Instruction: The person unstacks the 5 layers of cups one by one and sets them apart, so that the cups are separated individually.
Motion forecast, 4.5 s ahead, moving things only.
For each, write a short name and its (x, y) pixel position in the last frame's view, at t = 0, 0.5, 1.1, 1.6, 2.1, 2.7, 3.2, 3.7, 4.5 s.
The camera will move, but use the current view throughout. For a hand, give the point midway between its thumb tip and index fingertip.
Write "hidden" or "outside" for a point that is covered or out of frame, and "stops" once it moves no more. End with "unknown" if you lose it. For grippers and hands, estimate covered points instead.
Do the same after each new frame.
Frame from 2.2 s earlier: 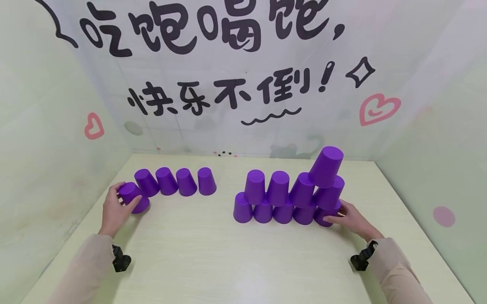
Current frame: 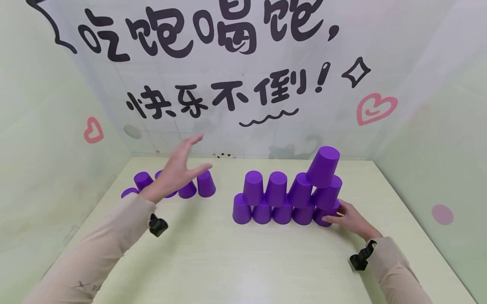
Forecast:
purple cup: (323, 166) (323, 166) (323, 166) (324, 166) (325, 165) (310, 156) (256, 151) (209, 170) (159, 192)
left hand: (207, 149) (280, 163) (327, 154) (336, 155) (337, 155) (320, 145) (261, 142) (211, 161) (159, 183)

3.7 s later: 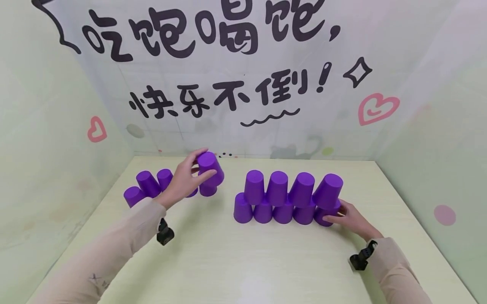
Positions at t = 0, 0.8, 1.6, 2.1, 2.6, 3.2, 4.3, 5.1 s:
purple cup: (211, 169) (161, 190) (160, 198) (159, 198) (159, 197) (158, 193) stops
left hand: (212, 160) (161, 182) (158, 188) (156, 189) (155, 187) (174, 167) (262, 177) (259, 179)

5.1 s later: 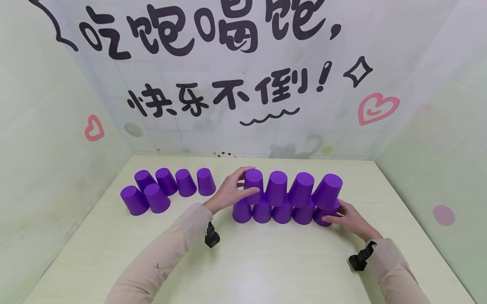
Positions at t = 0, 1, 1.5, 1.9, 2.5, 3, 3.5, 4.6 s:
purple cup: (253, 187) (221, 173) (185, 184) (181, 197) (181, 199) (180, 198) (178, 198) (175, 194)
left hand: (258, 179) (223, 165) (184, 177) (180, 189) (178, 193) (176, 191) (174, 191) (234, 163)

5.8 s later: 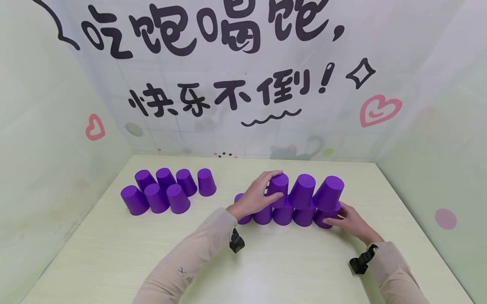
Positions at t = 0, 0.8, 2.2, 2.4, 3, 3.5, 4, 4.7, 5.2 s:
purple cup: (278, 190) (255, 178) (197, 195) (199, 198) stops
left hand: (284, 182) (258, 171) (197, 189) (198, 191) (199, 191) (199, 188) (220, 175) (283, 170) (312, 184)

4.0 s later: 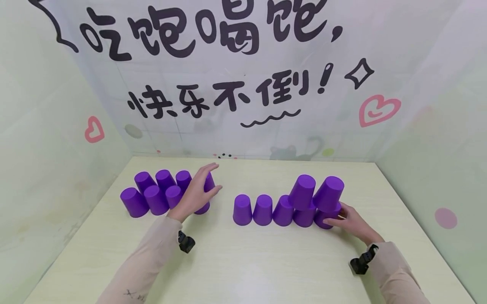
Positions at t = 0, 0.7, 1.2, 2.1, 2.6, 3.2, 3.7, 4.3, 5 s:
purple cup: (302, 193) (302, 193) (303, 191) (304, 192) (291, 183) (244, 172) (193, 176) (130, 193) (113, 222)
left hand: (220, 176) (282, 170) (312, 185) (312, 183) (299, 174) (250, 164) (192, 168) (121, 184) (103, 213)

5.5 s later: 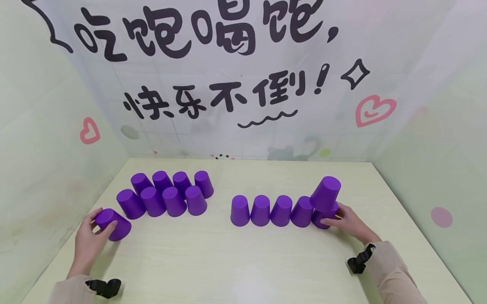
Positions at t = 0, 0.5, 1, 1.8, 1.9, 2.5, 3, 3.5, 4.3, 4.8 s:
purple cup: (326, 194) (326, 194) (326, 194) (326, 194) (326, 194) (326, 194) (326, 194) (327, 194) (326, 191) (308, 172)
left hand: (106, 214) (107, 214) (102, 196) (200, 150) (214, 148) (304, 162) (335, 184) (336, 186) (334, 182) (315, 162)

